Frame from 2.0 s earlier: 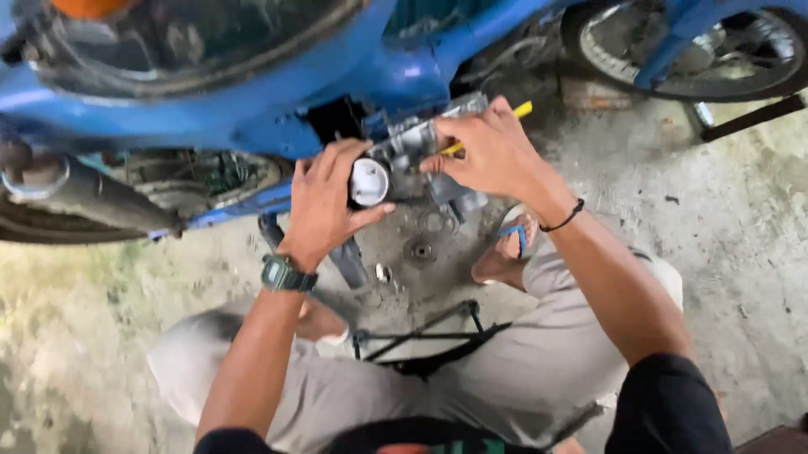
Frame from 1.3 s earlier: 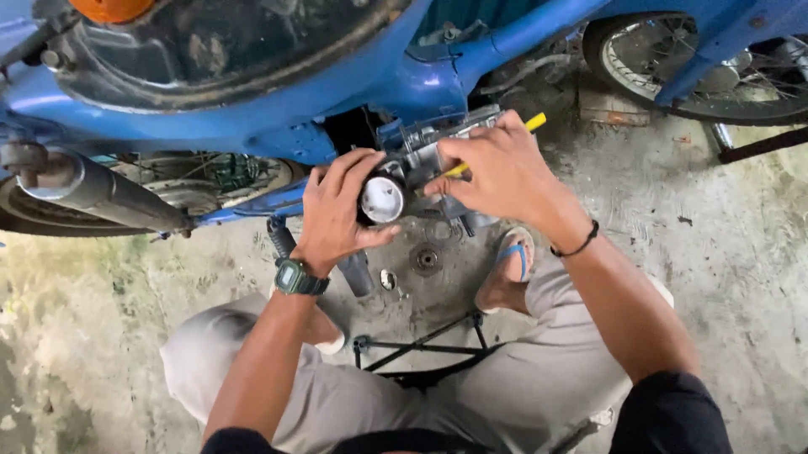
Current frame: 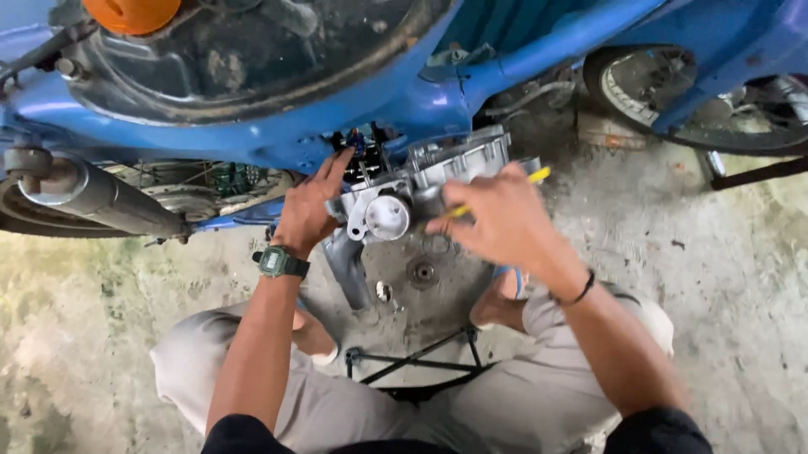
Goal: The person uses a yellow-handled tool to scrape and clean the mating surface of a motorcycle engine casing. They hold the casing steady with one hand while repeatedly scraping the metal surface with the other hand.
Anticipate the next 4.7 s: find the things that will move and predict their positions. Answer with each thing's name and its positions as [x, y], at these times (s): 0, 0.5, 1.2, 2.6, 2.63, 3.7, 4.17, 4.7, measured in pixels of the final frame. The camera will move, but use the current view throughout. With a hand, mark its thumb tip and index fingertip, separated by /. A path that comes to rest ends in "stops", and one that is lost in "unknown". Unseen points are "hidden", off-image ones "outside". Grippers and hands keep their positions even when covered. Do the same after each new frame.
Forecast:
yellow-handled scraping tool: [490, 199] [492, 194] [493, 202] [498, 198] [498, 197] [478, 238] [480, 240] [489, 235]
left hand: [338, 192]/[353, 145] [299, 218]/[320, 213] outside [518, 307]/[513, 291] [484, 271]/[476, 256] [410, 237]/[391, 185] [410, 243]/[393, 186] [407, 236]/[390, 187]
right hand: [423, 239]/[455, 213] [432, 220]/[467, 206] [441, 218]/[467, 212] [477, 215]/[446, 162] [467, 214]/[452, 175] [425, 232]/[437, 230] [431, 225]/[445, 223] [432, 225]/[448, 226]

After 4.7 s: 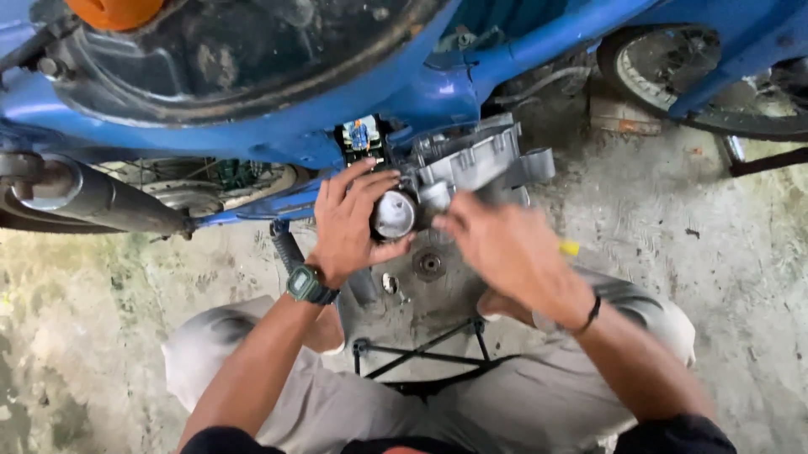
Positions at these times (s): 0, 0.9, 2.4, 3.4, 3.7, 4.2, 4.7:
yellow-handled scraping tool: [501, 233] [501, 231] [503, 212] [496, 217] [506, 197] stops
right hand: [442, 222]/[458, 223] [445, 228]/[459, 225] [438, 216]/[462, 217] [442, 217]/[457, 214] [451, 201]/[467, 200] [452, 194]/[473, 190] [452, 196]/[475, 193]

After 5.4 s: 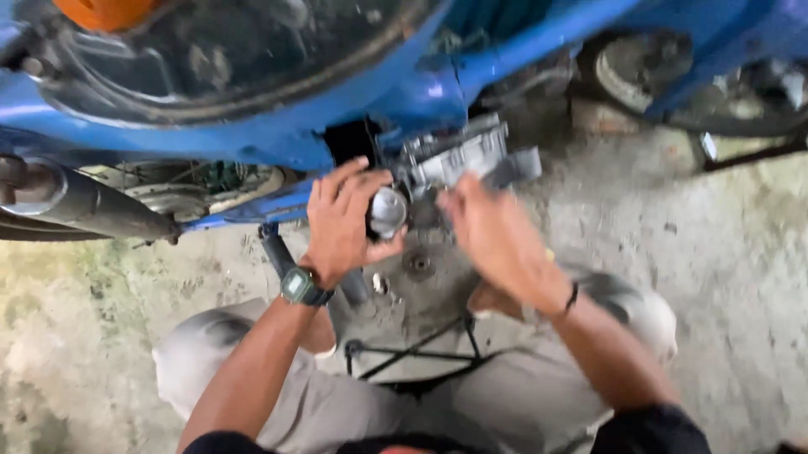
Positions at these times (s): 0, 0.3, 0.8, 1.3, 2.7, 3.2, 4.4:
yellow-handled scraping tool: [492, 223] [489, 231] [487, 231] [482, 237] [490, 230] [486, 229] [493, 190]
right hand: [440, 207]/[454, 211] [435, 206]/[453, 211] [435, 210]/[451, 214] [427, 223]/[445, 221] [435, 218]/[452, 220] [427, 218]/[446, 216] [418, 219]/[441, 214]

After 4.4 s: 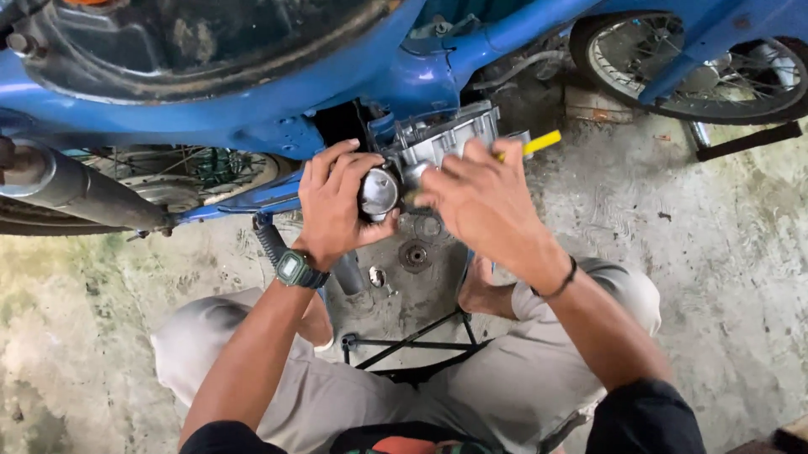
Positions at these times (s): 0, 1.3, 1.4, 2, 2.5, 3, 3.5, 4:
right hand: [410, 198]/[433, 194] [417, 179]/[430, 182] [424, 205]/[440, 200] [422, 202]/[438, 194] [419, 189]/[438, 183] [436, 185]/[458, 177] [411, 197]/[439, 189] [424, 204]/[448, 196]

